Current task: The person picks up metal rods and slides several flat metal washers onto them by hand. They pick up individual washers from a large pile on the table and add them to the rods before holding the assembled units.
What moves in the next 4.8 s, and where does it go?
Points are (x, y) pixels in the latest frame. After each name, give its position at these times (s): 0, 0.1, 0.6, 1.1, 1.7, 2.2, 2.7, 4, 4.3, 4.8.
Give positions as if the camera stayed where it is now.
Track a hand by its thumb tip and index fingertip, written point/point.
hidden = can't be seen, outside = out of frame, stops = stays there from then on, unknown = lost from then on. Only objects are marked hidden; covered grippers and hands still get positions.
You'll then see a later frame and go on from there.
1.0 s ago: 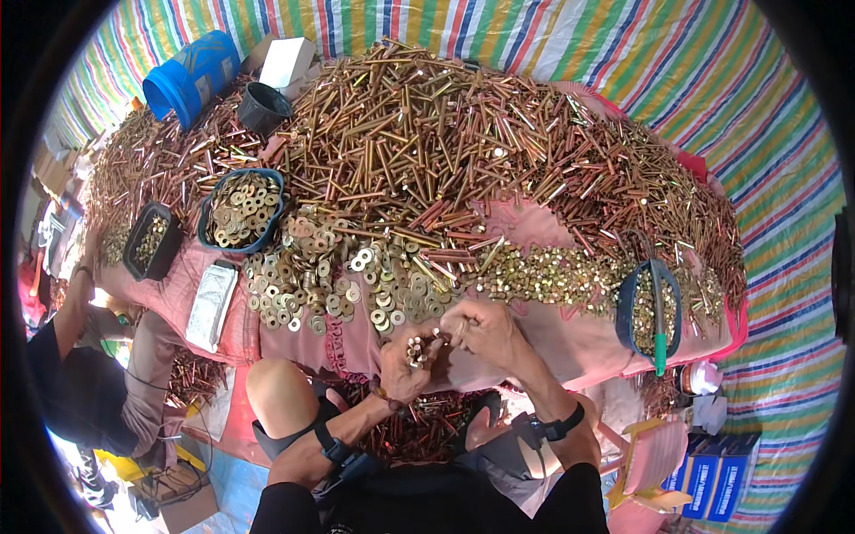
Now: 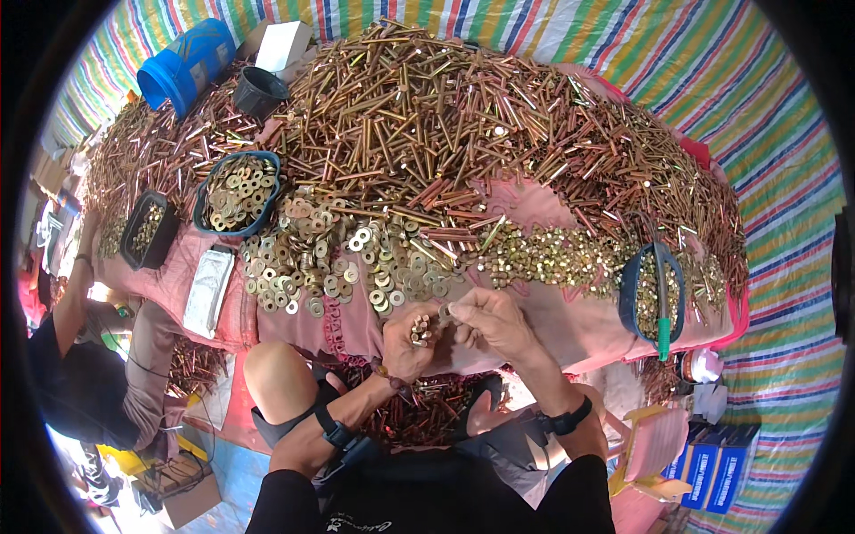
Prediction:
brass-colored metal rod: hidden hidden hidden (458, 259) (466, 295) (453, 306) hidden hidden hidden hidden
right hand: (454, 305)/(453, 316) (453, 306)/(453, 314) (455, 280)/(462, 267) (469, 270)/(475, 263) (494, 276)/(490, 273) (459, 306)/(470, 299) (503, 280)/(505, 279) (456, 310)/(454, 300) (450, 312)/(449, 300) (443, 323)/(452, 305)

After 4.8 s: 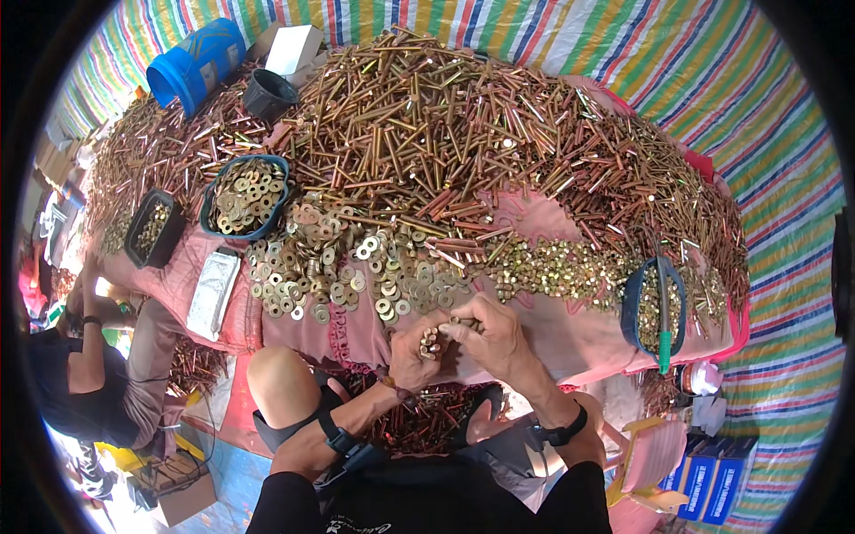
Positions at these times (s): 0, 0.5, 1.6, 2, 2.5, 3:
shiny copper-colored metal rod: hidden hidden (453, 258) (452, 259) (497, 239) hidden
right hand: (449, 333)/(458, 315) (447, 337)/(457, 322) (462, 305)/(469, 302) (464, 271)/(469, 259) (502, 255)/(509, 247) (446, 241)/(448, 234)

